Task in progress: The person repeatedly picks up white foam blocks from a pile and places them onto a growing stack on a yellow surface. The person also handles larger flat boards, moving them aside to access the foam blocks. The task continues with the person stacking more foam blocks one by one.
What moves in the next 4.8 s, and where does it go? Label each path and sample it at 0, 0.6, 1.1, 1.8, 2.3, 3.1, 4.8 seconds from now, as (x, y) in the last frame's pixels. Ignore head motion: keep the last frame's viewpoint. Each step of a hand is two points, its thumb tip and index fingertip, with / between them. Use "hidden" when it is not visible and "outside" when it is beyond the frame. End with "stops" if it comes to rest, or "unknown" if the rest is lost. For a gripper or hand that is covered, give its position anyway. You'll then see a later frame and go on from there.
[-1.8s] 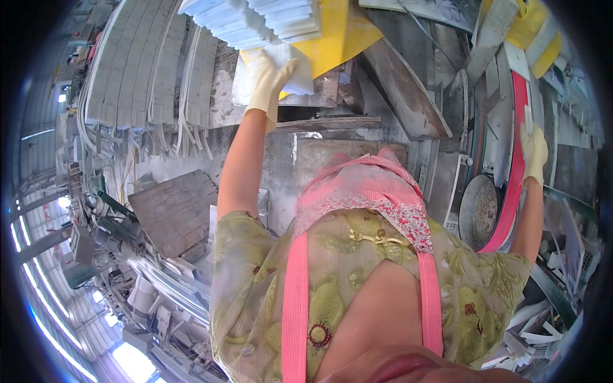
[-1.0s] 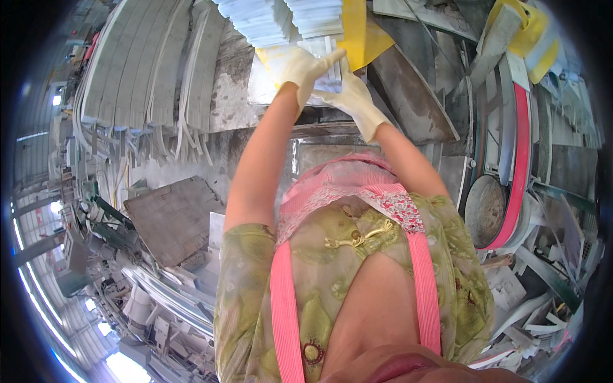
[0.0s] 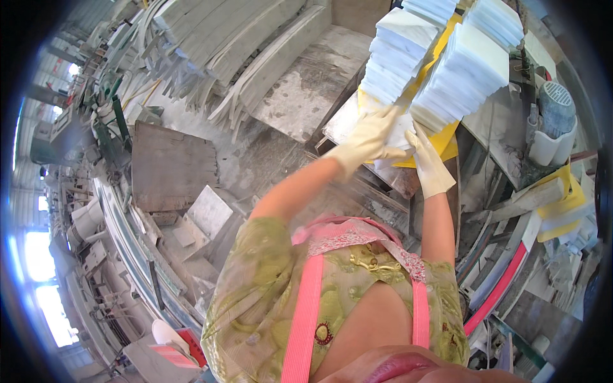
small stack of white blocks: (397, 136) (391, 137) (384, 143) (373, 144) (306, 67) (342, 56) (316, 2)
left hand: (401, 153)/(393, 105) (384, 139)/(366, 118) (389, 146)/(375, 122) (248, 149)/(252, 148) (214, 112)/(216, 114) (268, 26)/(272, 23) (287, 14)/(287, 15)
right hand: (407, 131)/(408, 120) (402, 133)/(400, 119) (391, 159)/(378, 124) (385, 165)/(400, 123) (314, 84)/(328, 53) (339, 61)/(359, 52) (319, 5)/outside

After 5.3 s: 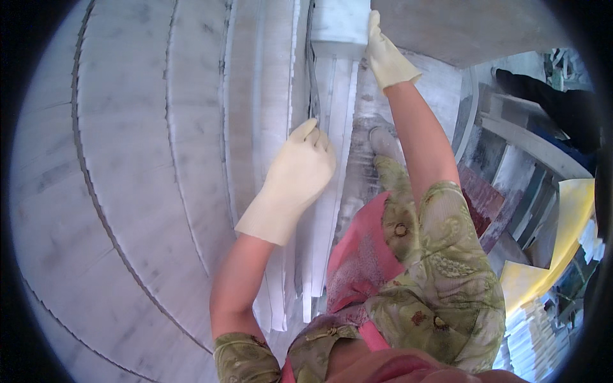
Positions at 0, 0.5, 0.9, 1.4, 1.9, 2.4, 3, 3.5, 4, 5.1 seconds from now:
small stack of white blocks: (340, 26) (338, 22) (337, 24) (331, 23) (334, 27) (329, 22) (331, 22) (326, 23) (328, 31) (331, 5)
left hand: (322, 160)/(318, 162) (319, 161)/(318, 159) (322, 161)/(315, 165) (314, 159)/(314, 156) (319, 156)/(312, 162) (319, 155)/(312, 158) (318, 151)/(309, 156) (317, 152)/(308, 157) (314, 147)/(307, 149) (344, 206)/(342, 199)
right hand: (356, 17)/(376, 16) outside outside (380, 15)/(375, 5) (342, 5)/outside (313, 3)/outside (341, 2)/(346, 6) (331, 2)/outside outside (450, 251)/(443, 245)

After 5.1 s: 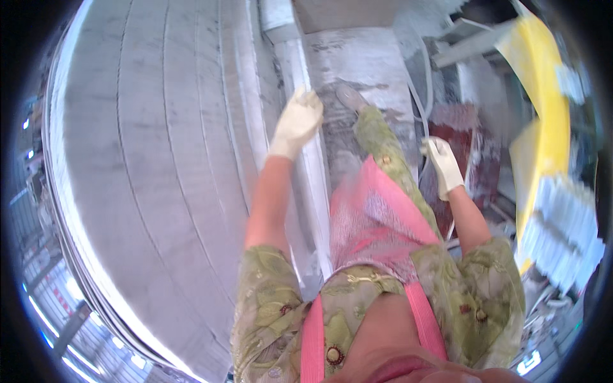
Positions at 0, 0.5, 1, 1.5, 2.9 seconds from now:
left hand: (316, 112)/(315, 110) (352, 214)/(353, 212) (446, 255)/(433, 257) (512, 275)/(509, 271) (511, 260)/(510, 258)
right hand: (432, 144)/(425, 145) (432, 245)/(431, 244) (440, 291)/(440, 290) (495, 285)/(494, 281) (499, 312)/(494, 313)

